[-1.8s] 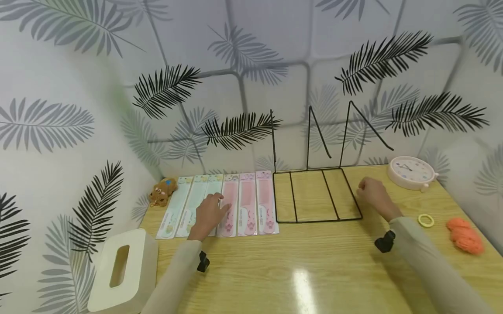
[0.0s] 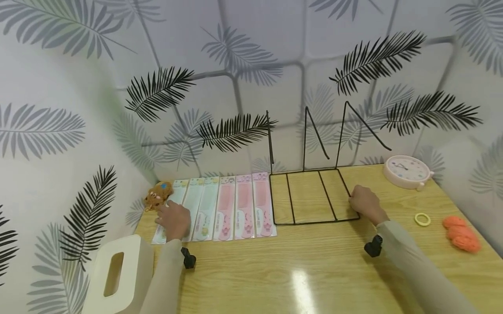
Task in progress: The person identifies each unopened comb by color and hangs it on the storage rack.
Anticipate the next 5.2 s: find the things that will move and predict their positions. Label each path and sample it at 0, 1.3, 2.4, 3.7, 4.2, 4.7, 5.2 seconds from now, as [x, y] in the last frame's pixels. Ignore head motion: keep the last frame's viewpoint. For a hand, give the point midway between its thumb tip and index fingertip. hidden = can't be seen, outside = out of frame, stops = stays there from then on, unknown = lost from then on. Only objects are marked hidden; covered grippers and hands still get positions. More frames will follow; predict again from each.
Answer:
green comb in clear packaging: [174, 200] [180, 199] [191, 154] [268, 182] [278, 199] stops
left hand: [183, 202] [181, 201] [194, 169] [259, 191] [268, 206] [269, 206] [269, 201]

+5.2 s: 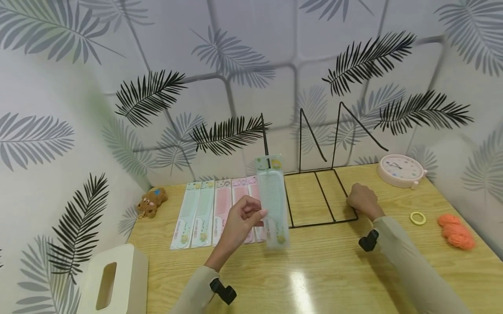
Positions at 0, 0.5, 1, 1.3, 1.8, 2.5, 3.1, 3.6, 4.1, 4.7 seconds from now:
green comb in clear packaging: [273, 201] [268, 184] [264, 159] [261, 154] stops
green comb in clear packaging: [187, 215] [187, 215] [187, 215] [187, 215] [187, 215] [187, 215] [187, 215] [187, 215] [187, 215] [185, 205]
left hand: [265, 204] [261, 185] [258, 164] [255, 160] [256, 157] [230, 170] [215, 186] [201, 195] [199, 204] [190, 209]

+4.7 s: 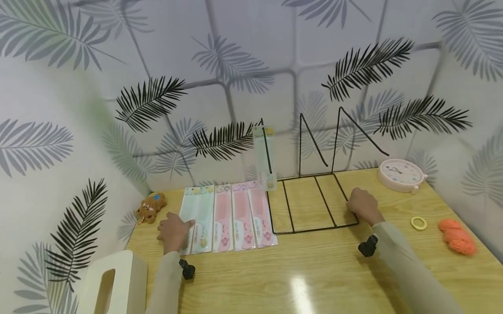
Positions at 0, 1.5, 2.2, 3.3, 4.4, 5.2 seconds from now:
green comb in clear packaging: [186, 215] [219, 176] [238, 192] [274, 216] [269, 188] [265, 169]
left hand: [189, 214] [219, 176] [237, 191] [266, 213] [262, 187] [260, 170]

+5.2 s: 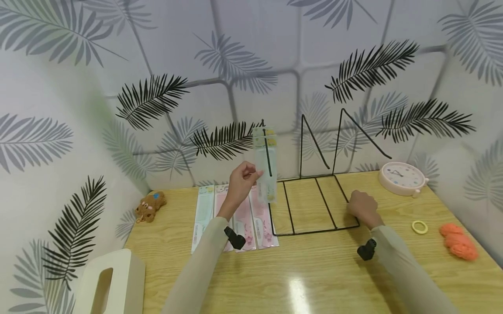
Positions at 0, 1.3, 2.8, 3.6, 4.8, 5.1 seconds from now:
green comb in clear packaging: [204, 217] [204, 217] [202, 219] [201, 184] [234, 190] [245, 198]
left hand: [261, 171] [220, 188] [203, 214] [204, 187] [230, 192] [239, 199]

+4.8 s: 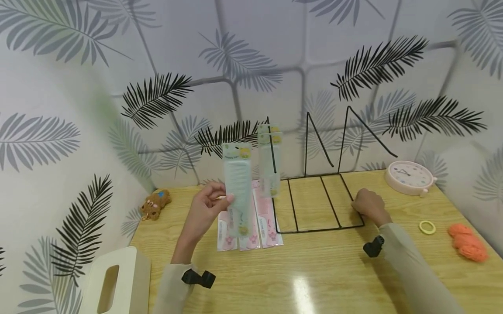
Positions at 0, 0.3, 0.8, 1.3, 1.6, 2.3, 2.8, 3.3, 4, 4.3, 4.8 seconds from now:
green comb in clear packaging: [239, 189] [250, 197] [265, 212] [277, 215] [277, 210] [273, 188] [271, 178] stops
left hand: [234, 191] [243, 198] [255, 213] [266, 215] [268, 211] [266, 190] [264, 180] [264, 177] [257, 181] [244, 184] [228, 199]

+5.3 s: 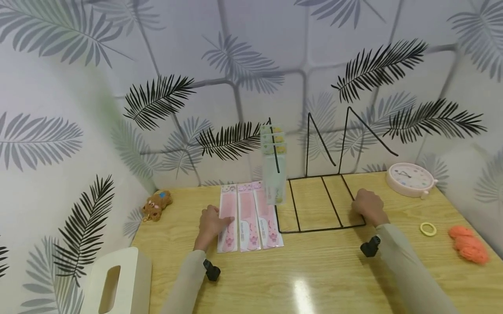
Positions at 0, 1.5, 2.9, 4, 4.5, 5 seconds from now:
pink comb in clear packaging: [228, 216] [230, 175] [311, 215] [311, 210] [314, 209] [326, 206]
left hand: [229, 210] [221, 187] [296, 217] [296, 212] [301, 209] [309, 210]

